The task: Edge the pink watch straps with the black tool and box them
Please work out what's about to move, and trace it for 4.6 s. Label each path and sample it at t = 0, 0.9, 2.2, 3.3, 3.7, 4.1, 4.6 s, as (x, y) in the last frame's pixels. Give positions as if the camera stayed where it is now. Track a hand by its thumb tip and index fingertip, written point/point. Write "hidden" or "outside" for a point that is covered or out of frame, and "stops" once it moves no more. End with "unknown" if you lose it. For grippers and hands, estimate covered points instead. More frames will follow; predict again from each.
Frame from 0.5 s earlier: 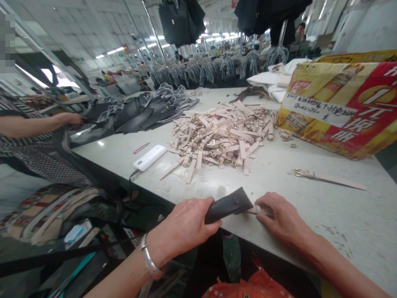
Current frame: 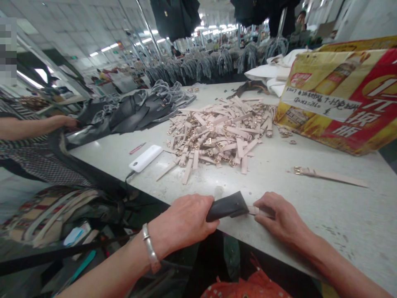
black electric trimmer: (224, 208) (213, 205) (202, 211) (210, 214) (220, 228) (241, 231) (241, 227)
pink strap with gold buckle: (257, 211) (254, 209) (306, 159) (326, 170) stops
pink strap with gold buckle: hidden hidden hidden (283, 223) (274, 225) (276, 224) (278, 222)
left hand: (216, 219)/(209, 216) (206, 220)/(201, 219) (198, 227)/(193, 225) (205, 231)/(200, 229) (214, 247)/(209, 238) (232, 248)/(226, 240) (232, 243)/(226, 238)
right hand: (261, 215)/(256, 211) (258, 215)/(255, 210) (289, 160)/(293, 156) (301, 225)/(287, 210) (277, 230)/(266, 222) (280, 226)/(270, 223) (286, 227)/(274, 221)

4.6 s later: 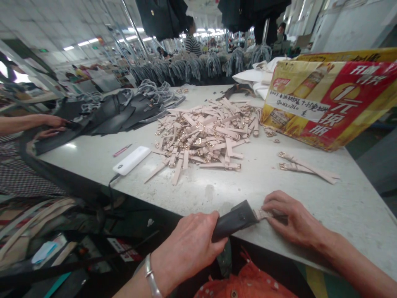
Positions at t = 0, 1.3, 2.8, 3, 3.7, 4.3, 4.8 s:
black electric trimmer: (231, 222) (225, 217) (248, 210) (253, 210) (244, 208) (239, 197) (252, 209)
pink strap with gold buckle: (265, 214) (261, 210) (274, 210) (277, 210) (276, 209) (274, 209) (280, 208)
left hand: (222, 237)/(217, 234) (219, 233)/(212, 230) (242, 220)/(232, 219) (248, 221)/(235, 218) (238, 220)/(226, 218) (236, 211)/(222, 212) (245, 219)/(233, 217)
right hand: (272, 219)/(262, 214) (262, 210)/(265, 215) (274, 213)/(262, 204) (275, 212)/(262, 199) stops

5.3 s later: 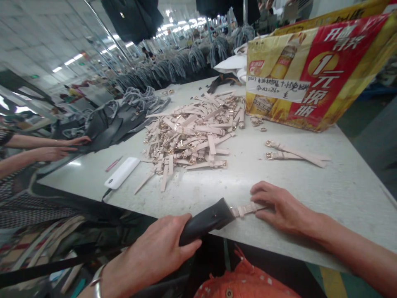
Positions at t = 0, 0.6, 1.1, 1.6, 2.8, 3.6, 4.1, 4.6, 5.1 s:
black electric trimmer: (205, 222) (212, 217) (208, 217) (181, 214) (178, 219) (195, 220) (194, 216) stops
pink strap with gold buckle: (253, 208) (250, 208) (248, 203) (292, 164) stops
pink strap with gold buckle: (207, 166) (207, 166) (207, 166) (207, 166) (220, 210) (231, 207) stops
left hand: (198, 240)/(191, 231) (202, 233)/(200, 227) (201, 233)/(199, 226) (177, 232)/(176, 235) (175, 238)/(173, 237) (186, 238)/(183, 236) (187, 233)/(183, 230) (188, 234)/(184, 232) (189, 233)/(186, 228)
right hand: (261, 213)/(254, 208) (252, 214)/(248, 211) (250, 206)/(247, 203) (240, 168)/(237, 161) (221, 215)/(218, 215) (228, 210)/(227, 213) (231, 211)/(233, 212) (241, 213)/(231, 212) (230, 211)/(232, 215)

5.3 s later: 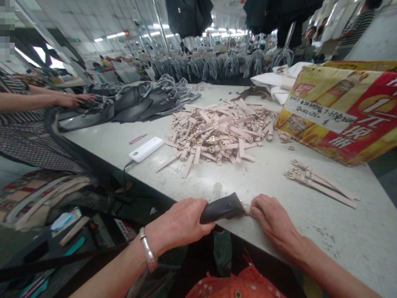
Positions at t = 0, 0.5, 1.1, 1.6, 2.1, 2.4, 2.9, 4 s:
black electric trimmer: (219, 209) (223, 203) (228, 196) (223, 202) (215, 197) (223, 206) (233, 205) (245, 200)
pink strap with gold buckle: (249, 209) (250, 207) (255, 211) (255, 208) (253, 209) (257, 211) (263, 210) (272, 209)
left hand: (212, 224)/(206, 219) (215, 214)/(210, 212) (221, 207)/(215, 206) (215, 213)/(210, 211) (208, 212)/(201, 210) (213, 220)/(204, 221) (223, 215)/(217, 212) (236, 209)/(227, 206)
right hand: (252, 208)/(254, 215) (254, 206)/(254, 212) (259, 216)/(255, 210) (257, 211)/(254, 209) (263, 210)/(259, 215) (264, 217)/(255, 220) (263, 215)/(259, 215) (261, 213)/(260, 210)

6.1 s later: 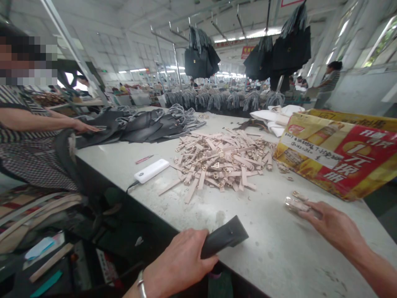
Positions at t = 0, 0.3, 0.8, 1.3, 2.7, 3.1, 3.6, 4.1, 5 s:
black electric trimmer: (222, 238) (213, 234) (210, 235) (210, 237) (244, 221) (244, 209) (249, 217) (243, 220) (230, 212)
pink strap with gold buckle: (307, 209) (327, 218) stops
pink strap with gold buckle: hidden hidden (249, 175) (284, 191) (266, 227) (265, 225) (269, 226) (266, 226) (258, 220)
pink strap with gold buckle: hidden hidden hidden (270, 204) (269, 239) stops
left hand: (213, 257)/(207, 253) (205, 252)/(200, 249) (200, 254)/(197, 253) (203, 256)/(198, 253) (237, 229)/(228, 227) (238, 221)/(230, 218) (244, 224)/(235, 222) (237, 227)/(228, 225) (224, 223)/(216, 223)
right hand: (302, 215)/(305, 206) (270, 191)/(275, 186) (260, 175)/(264, 179) (292, 194)/(295, 201) (265, 232)/(258, 224) (269, 232)/(259, 221) (265, 230)/(261, 226) (267, 231)/(261, 226) (264, 224)/(263, 228)

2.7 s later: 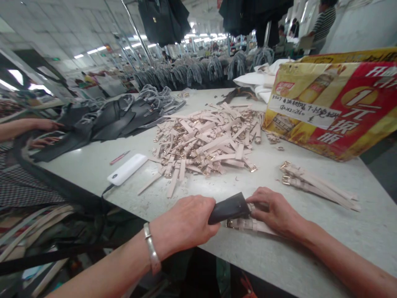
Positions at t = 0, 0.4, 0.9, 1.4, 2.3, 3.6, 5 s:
black electric trimmer: (226, 209) (226, 196) (233, 203) (225, 208) (211, 202) (217, 205) (217, 201)
pink strap with gold buckle: (254, 207) (253, 205) (257, 206) (254, 206) (245, 202) stops
left hand: (217, 222)/(210, 219) (219, 211)/(212, 208) (226, 214)/(217, 211) (218, 220)/(210, 217) (203, 217)/(197, 217) (209, 219)/(203, 217) (210, 218)/(204, 215)
right hand: (253, 212)/(246, 205) (257, 211)/(246, 202) (253, 210)/(249, 207) (255, 211)/(249, 207) (252, 205)/(251, 210) (247, 198)/(248, 202) (256, 202)/(248, 197)

